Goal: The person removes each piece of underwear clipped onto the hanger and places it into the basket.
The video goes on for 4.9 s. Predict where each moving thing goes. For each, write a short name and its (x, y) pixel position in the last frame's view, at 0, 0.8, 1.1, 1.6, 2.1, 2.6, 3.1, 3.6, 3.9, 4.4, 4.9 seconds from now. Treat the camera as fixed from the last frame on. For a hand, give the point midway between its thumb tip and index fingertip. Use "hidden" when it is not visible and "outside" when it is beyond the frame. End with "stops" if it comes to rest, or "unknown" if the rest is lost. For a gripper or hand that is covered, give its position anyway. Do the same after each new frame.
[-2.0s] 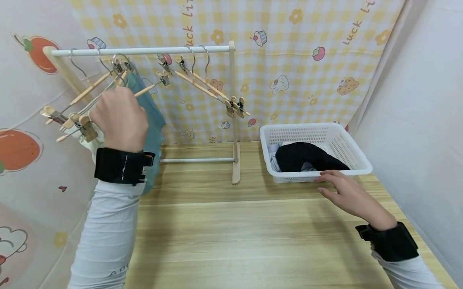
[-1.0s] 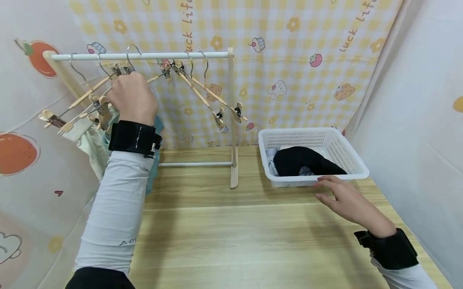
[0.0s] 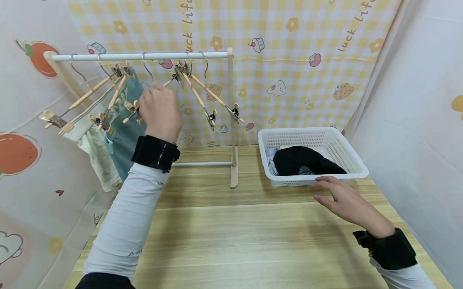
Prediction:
wooden clip hanger: (117, 92) (117, 92) (117, 92) (117, 92) (117, 91) (110, 86) (119, 105) (150, 142) (176, 157) (211, 181) (239, 196)
teal underwear: (124, 138) (124, 138) (124, 138) (124, 138) (136, 142) (130, 138) (134, 152) (154, 185) (166, 195) (196, 205) (231, 215)
left hand: (160, 99) (162, 89) (118, 66) (100, 100) (100, 116) (90, 109) (100, 124) (130, 161) (153, 174) (184, 193) (209, 202)
right hand: (311, 195) (306, 195) (305, 196) (306, 196) (307, 197) (307, 198) (305, 197) (303, 198) (302, 198) (303, 195) (292, 192)

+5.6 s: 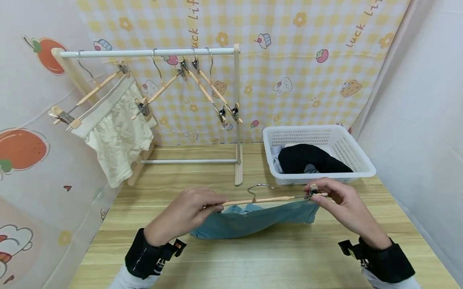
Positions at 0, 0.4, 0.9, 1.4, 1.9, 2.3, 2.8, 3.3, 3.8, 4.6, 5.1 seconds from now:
wooden clip hanger: (254, 201) (255, 202) (256, 203) (255, 203) (261, 200) (272, 204) (275, 204) (276, 202) (273, 202) stops
teal underwear: (252, 220) (253, 221) (246, 239) (246, 239) (248, 239) (252, 241) (253, 241) (251, 238) (248, 237) (247, 241) (247, 241)
left hand: (224, 207) (223, 209) (225, 208) (225, 209) (230, 209) (241, 211) (243, 211) (229, 204) (221, 204) stops
right hand: (308, 195) (311, 198) (311, 198) (309, 198) (289, 193) (269, 200) (267, 207) (272, 205) (269, 206) stops

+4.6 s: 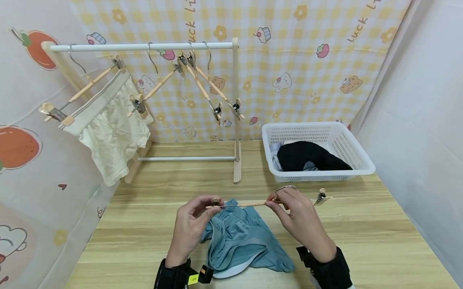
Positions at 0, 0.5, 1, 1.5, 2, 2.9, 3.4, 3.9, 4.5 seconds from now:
wooden clip hanger: (270, 202) (270, 202) (262, 205) (252, 209) (241, 205) (199, 193) (200, 193) (202, 193) (203, 195)
teal underwear: (244, 241) (244, 241) (244, 241) (244, 241) (244, 241) (244, 241) (232, 242) (232, 240) (231, 247)
left hand: (217, 205) (217, 202) (248, 207) (250, 214) (238, 208) (197, 195) (197, 195) (200, 196) (200, 197)
right hand: (266, 205) (267, 206) (259, 207) (251, 210) (254, 208) (242, 215) (218, 251) (217, 260) (228, 254)

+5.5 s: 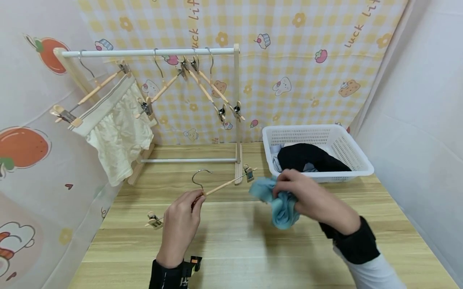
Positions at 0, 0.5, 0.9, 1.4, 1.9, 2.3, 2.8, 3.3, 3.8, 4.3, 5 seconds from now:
wooden clip hanger: (203, 194) (203, 194) (205, 194) (205, 194) (205, 195) (199, 195) (193, 196) (179, 194) (148, 173) (121, 142) (122, 93)
teal underwear: (279, 202) (308, 146) (315, 130) (312, 145) (314, 154) stops
left hand: (200, 197) (201, 197) (202, 197) (203, 197) (202, 197) (198, 197) (190, 197) (176, 194) (145, 172) (117, 141) (110, 102)
right hand: (284, 198) (315, 141) (314, 120) (315, 131) (312, 134) (304, 144) (292, 181) (290, 205) (299, 211) (305, 212) (307, 213)

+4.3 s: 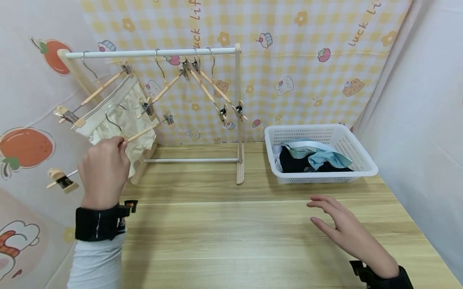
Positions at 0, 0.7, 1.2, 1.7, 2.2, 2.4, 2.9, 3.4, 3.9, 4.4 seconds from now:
wooden clip hanger: (123, 142) (124, 94) (130, 81) (143, 86) stops
cream underwear: (122, 123) (122, 123) (122, 123) (122, 123) (122, 123) (122, 123) (122, 123) (122, 133) (121, 134) (115, 135)
left hand: (119, 142) (112, 103) (122, 97) (134, 95) (133, 97) (122, 89) (75, 79) (78, 105) (78, 103) (70, 106)

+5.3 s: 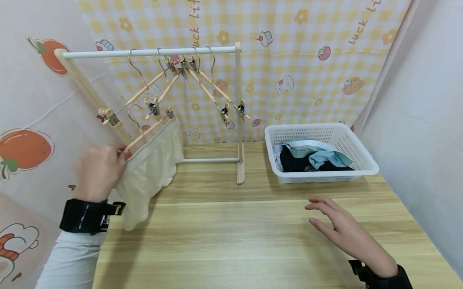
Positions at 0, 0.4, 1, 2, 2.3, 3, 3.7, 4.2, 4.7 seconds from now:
wooden clip hanger: (143, 134) (176, 151) (222, 177) (256, 205) (255, 205) (256, 205) (255, 204) (262, 202) (274, 207)
cream underwear: (150, 169) (171, 183) (206, 201) (248, 219) (246, 219) (261, 231) (257, 240) (260, 242) (260, 244)
left hand: (123, 151) (157, 166) (198, 187) (227, 209) (226, 208) (227, 209) (226, 209) (233, 207) (241, 210)
right hand: (305, 216) (306, 216) (303, 208) (307, 199) (307, 200) (311, 201) (307, 198) (286, 198) (265, 206)

